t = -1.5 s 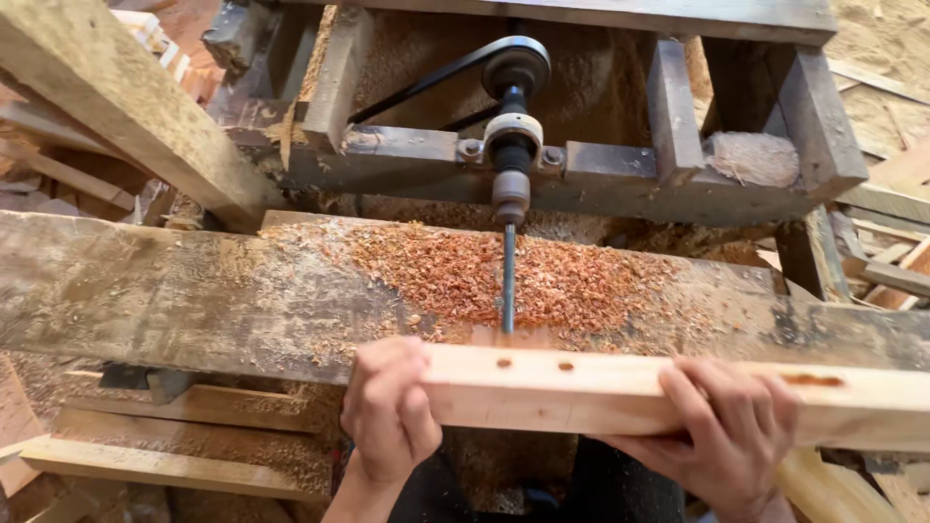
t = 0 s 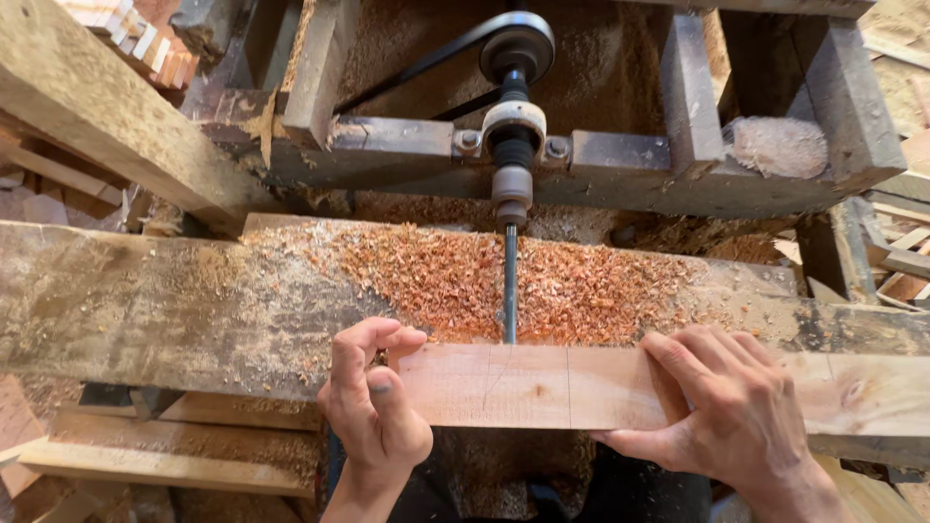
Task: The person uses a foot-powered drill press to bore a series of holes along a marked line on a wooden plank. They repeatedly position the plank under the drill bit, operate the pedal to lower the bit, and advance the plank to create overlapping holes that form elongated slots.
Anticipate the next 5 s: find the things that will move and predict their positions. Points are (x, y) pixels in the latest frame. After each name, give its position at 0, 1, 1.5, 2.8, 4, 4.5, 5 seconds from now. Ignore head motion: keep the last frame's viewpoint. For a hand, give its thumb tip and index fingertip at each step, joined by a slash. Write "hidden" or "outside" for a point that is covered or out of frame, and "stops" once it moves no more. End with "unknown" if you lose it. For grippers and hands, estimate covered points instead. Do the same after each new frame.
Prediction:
pale wooden plank with slots: (705, 391) (695, 362) (693, 350) (709, 389) (690, 388) (686, 381) (692, 374)
left hand: (378, 365)/(396, 326) (388, 355)/(407, 336) (394, 350)/(408, 330) (418, 310)/(424, 305) (363, 401)/(373, 321) (351, 375)/(372, 327) (354, 353)/(370, 325)
right hand: (604, 427)/(650, 346) (598, 416)/(647, 326) (604, 408)/(649, 316) (609, 416)/(654, 348) (599, 422)/(641, 339) (596, 424)/(643, 338) (593, 416)/(640, 332)

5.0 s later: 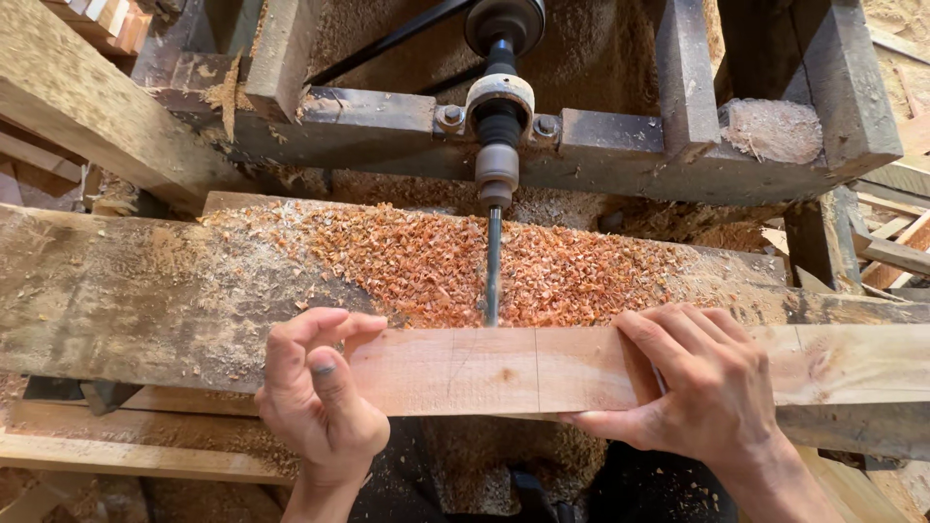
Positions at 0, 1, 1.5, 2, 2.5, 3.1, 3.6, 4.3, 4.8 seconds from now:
pale wooden plank with slots: (680, 366) (664, 382) (664, 371) (670, 411) (668, 387) (662, 380) (663, 379) (679, 416) (668, 397)
left hand: (320, 344)/(341, 313) (339, 271)/(362, 265) (359, 292)/(384, 278) (338, 438)/(325, 386) (316, 375)/(335, 314) (315, 351)/(344, 317) (323, 329)/(345, 307) (354, 372)/(349, 339) (357, 369)/(360, 342)
right hand: (576, 407)/(626, 320) (566, 419)/(626, 338) (575, 397)/(634, 321) (573, 438)/(631, 383) (569, 422)/(615, 336) (567, 415)/(617, 335) (578, 416)/(628, 337) (564, 445)/(619, 368) (561, 433)/(608, 352)

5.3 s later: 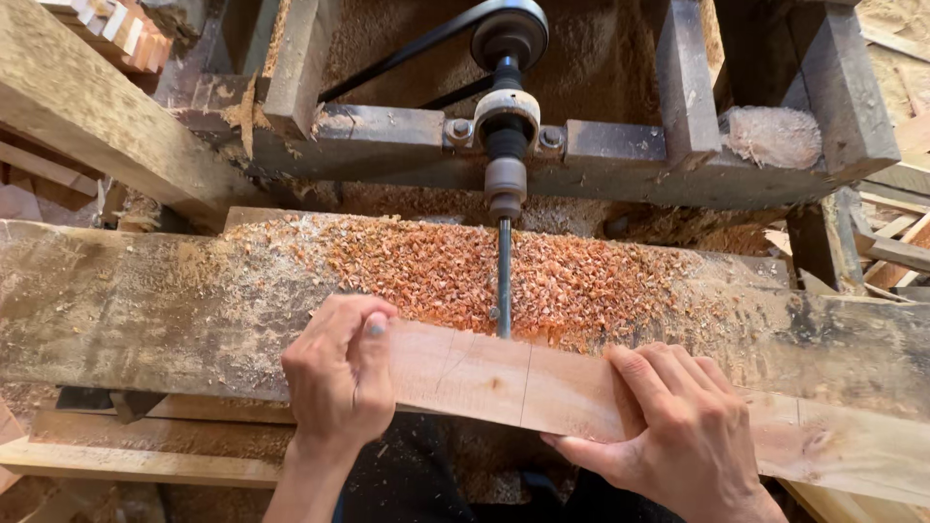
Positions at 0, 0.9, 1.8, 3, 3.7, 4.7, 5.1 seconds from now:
pale wooden plank with slots: (676, 411) (666, 425) (669, 429) (672, 421) (676, 351) (683, 344) (680, 405)
left hand: (375, 315)/(388, 319) (373, 313)/(384, 320) (385, 298)/(395, 299) (386, 293)/(397, 293) (372, 342)/(381, 345) (380, 322)/(389, 334) (381, 309)/(388, 290)
right hand: (561, 430)/(613, 353) (550, 443)/(606, 371) (548, 434)/(613, 367) (549, 432)/(612, 360) (575, 407)/(610, 312) (570, 391)/(613, 315) (555, 418)/(609, 355)

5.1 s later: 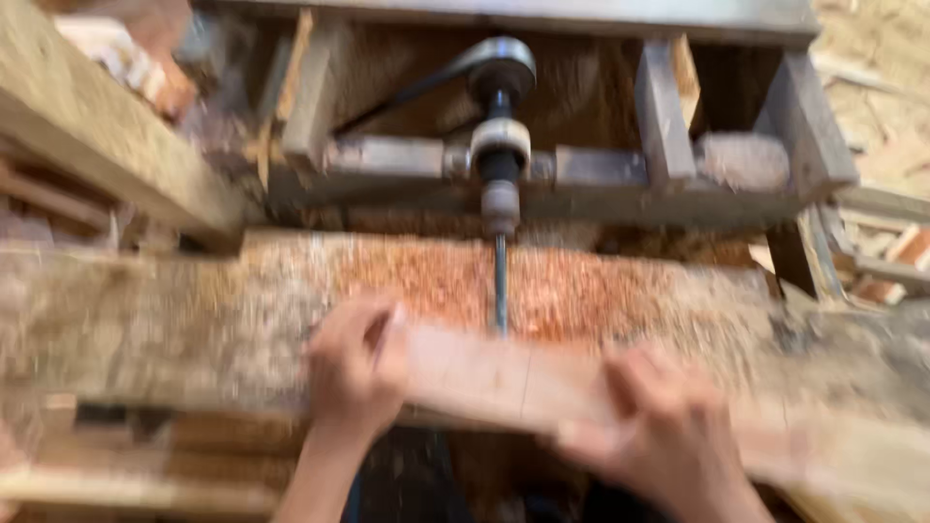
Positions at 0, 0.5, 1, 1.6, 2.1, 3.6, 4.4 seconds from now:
pale wooden plank with slots: (668, 411) (677, 433) (664, 434) (655, 400) (649, 408) (658, 408) (661, 424)
left hand: (385, 325)/(391, 308) (388, 333)/(394, 337) (368, 374)/(368, 364) (369, 333)/(378, 335) (370, 334)/(378, 338) (382, 306)/(388, 314) (391, 307)/(397, 313)
right hand: (552, 430)/(601, 367) (561, 448)/(611, 386) (559, 461)/(610, 396) (541, 434)/(593, 360) (541, 436)/(598, 364) (539, 424)/(598, 359) (536, 433)/(606, 378)

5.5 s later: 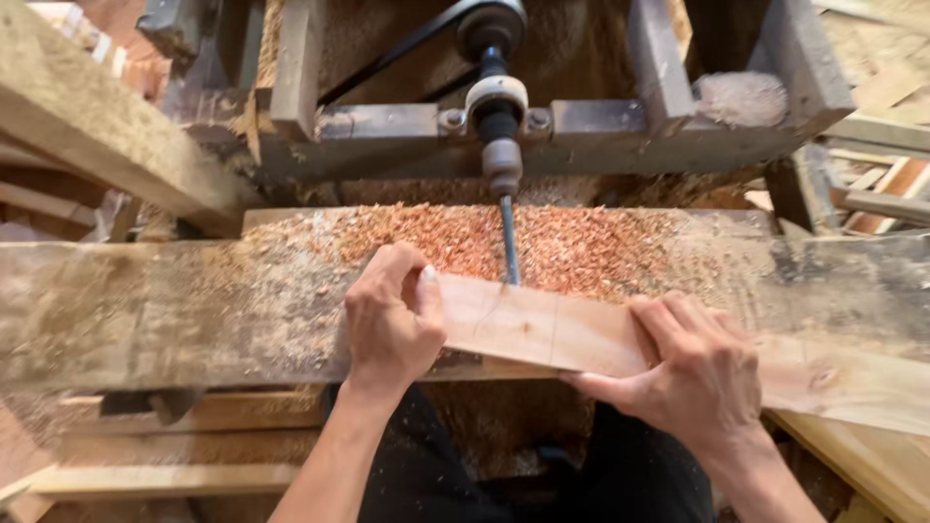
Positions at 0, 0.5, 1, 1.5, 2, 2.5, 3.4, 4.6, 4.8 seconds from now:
pale wooden plank with slots: (690, 354) (704, 363) (694, 306) (652, 266) (656, 297) (656, 334) (651, 298) (666, 346) (668, 352)
left hand: (419, 280)/(423, 280) (434, 284)/(439, 295) (443, 317)/(448, 317) (397, 348)/(396, 338) (386, 335)/(391, 330) (402, 304)/(412, 310) (387, 322)/(389, 320) (381, 275)/(390, 277) (383, 278)/(390, 280)
right hand: (580, 384)/(634, 320) (592, 383)/(652, 332) (617, 366)/(657, 290) (569, 369)/(592, 271) (564, 354)/(601, 287) (570, 379)/(617, 308) (559, 358)/(600, 279) (550, 365)/(597, 311) (545, 372)/(592, 317)

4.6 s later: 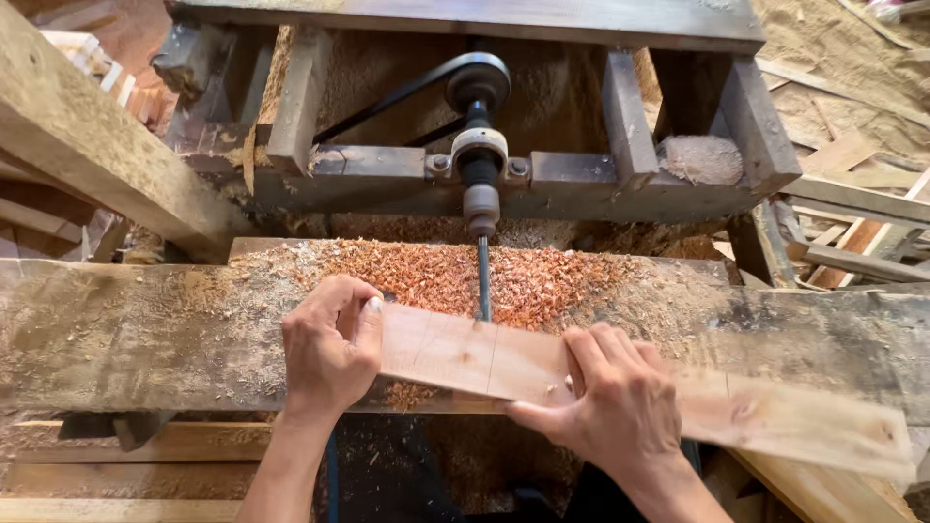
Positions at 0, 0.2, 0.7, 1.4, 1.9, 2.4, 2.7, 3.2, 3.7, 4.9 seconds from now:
pale wooden plank with slots: (632, 386) (634, 393) (637, 386) (630, 386) (665, 387) (650, 401) (645, 399) (643, 400) (643, 401) (616, 408)
left hand: (363, 306)/(372, 308) (365, 309)/(372, 312) (363, 300)/(374, 298) (358, 294)/(369, 291) (390, 334)/(392, 335) (417, 435)/(369, 388) (419, 441)/(373, 391) (416, 447)/(375, 399) (420, 448)/(378, 398) (214, 418)/(258, 363)
right hand: (523, 401)/(568, 350) (518, 408)/(565, 356) (512, 390)/(561, 336) (507, 392)/(559, 345) (541, 418)/(595, 351) (553, 419)/(604, 397) (551, 420)/(604, 398) (553, 422)/(602, 398) (555, 418)/(604, 399) (595, 408)/(624, 375)

